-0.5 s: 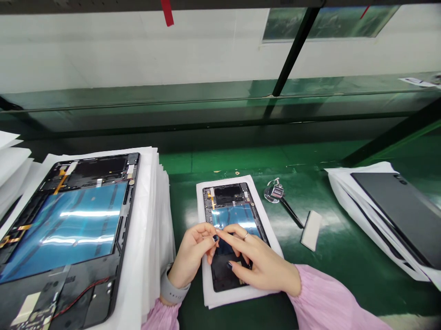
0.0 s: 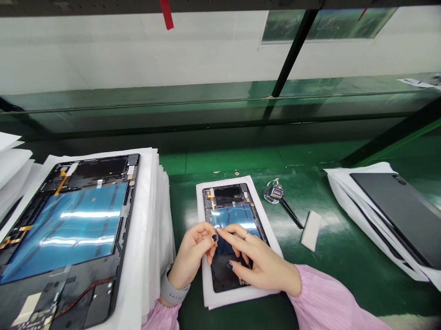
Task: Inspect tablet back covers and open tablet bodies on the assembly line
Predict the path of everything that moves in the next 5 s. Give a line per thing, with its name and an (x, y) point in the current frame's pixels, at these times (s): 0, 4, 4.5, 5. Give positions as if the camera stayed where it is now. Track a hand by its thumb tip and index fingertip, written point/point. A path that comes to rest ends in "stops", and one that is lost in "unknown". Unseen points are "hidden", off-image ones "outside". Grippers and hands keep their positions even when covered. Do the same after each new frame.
white foam protective sheet: (237, 241) hidden (223, 230) (233, 244)

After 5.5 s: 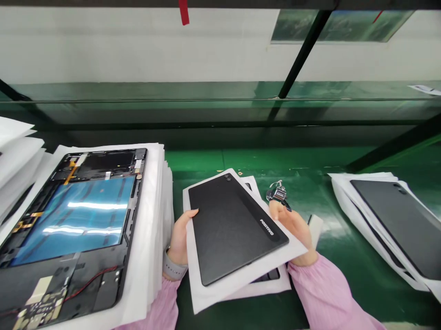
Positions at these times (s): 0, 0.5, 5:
dark gray tablet back cover with blue inner film: (232, 225) (231, 229) (227, 233)
white foam protective sheet: (236, 240) (231, 242) (221, 229)
left hand: (198, 213)/(212, 211) (196, 212)/(207, 211) (185, 231)/(186, 223)
right hand: (283, 207)/(277, 220) (257, 209)/(248, 201) (265, 210)/(273, 217)

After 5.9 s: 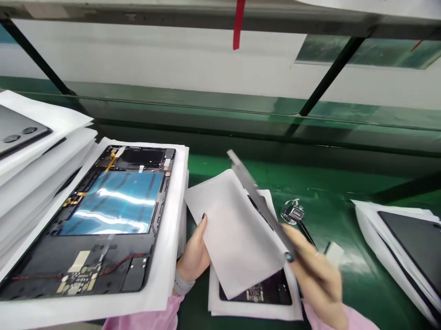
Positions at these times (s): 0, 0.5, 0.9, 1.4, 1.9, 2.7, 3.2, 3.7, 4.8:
dark gray tablet back cover with blue inner film: (232, 235) (228, 229) (229, 228) (239, 242) (240, 242) (250, 249) (255, 245) (256, 244) (258, 252)
white foam protective sheet: (234, 234) (223, 229) (223, 228) (238, 240) (241, 245) (249, 241) (253, 242) (253, 241) (252, 249)
left hand: (208, 215)/(227, 213) (217, 228)/(217, 231) (216, 228)/(217, 228) (214, 226)/(213, 233) (206, 221)/(222, 214) (214, 225)/(226, 233) (221, 244)/(226, 216) (226, 243)/(227, 219) (218, 233)/(226, 221)

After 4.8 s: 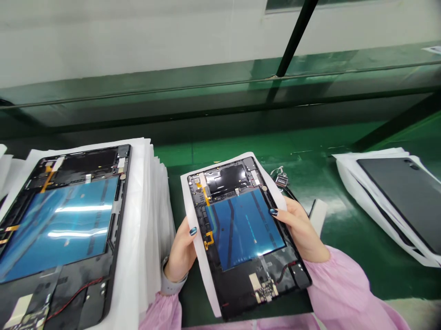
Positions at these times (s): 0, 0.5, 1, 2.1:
left hand: (197, 225)/(206, 210) (193, 229)/(202, 222) (188, 233)/(199, 223) (201, 211)/(206, 203)
right hand: (268, 209)/(261, 204) (277, 218)/(267, 213) (284, 224)/(272, 209) (261, 201)/(255, 188)

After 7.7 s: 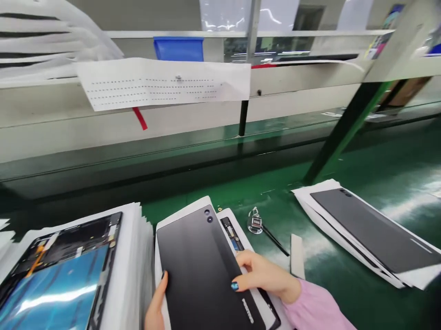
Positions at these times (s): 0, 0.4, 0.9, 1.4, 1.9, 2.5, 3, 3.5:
dark gray tablet back cover with blue inner film: (203, 273) (206, 275) (215, 289) (216, 292) stops
white foam protective sheet: (203, 266) (205, 267) (212, 281) (213, 283) (214, 285) stops
black tweezers: (276, 241) (276, 241) (276, 241) (274, 240) (295, 265) (299, 289) (255, 303) (248, 286)
left hand: (172, 280)/(166, 271) (175, 278)/(181, 268) (184, 290)/(189, 281) (189, 285)/(194, 282) (189, 285)/(191, 284) (185, 289)/(187, 286) (185, 290)/(185, 289) (186, 303)/(179, 298)
right hand: (233, 291)/(234, 288) (228, 276)/(231, 282) (247, 246)/(245, 257) (274, 240)/(276, 242) (283, 264)/(283, 259) (282, 291)/(266, 269) (252, 280)/(236, 272) (251, 272)/(232, 262)

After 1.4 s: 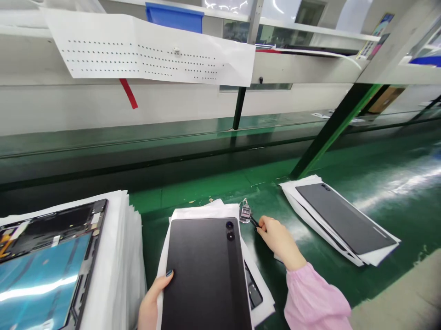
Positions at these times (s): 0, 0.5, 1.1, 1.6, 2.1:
black tweezers: (260, 228) (282, 250) (285, 270) (243, 285) (236, 270)
left hand: (178, 271)/(184, 269) (179, 272)/(181, 271) (174, 276)/(177, 272) (174, 277)/(174, 276) (176, 288)/(168, 285)
right hand: (261, 229)/(263, 230) (271, 249)/(272, 244) (270, 273)/(256, 254) (241, 264)/(227, 257) (240, 257)/(223, 249)

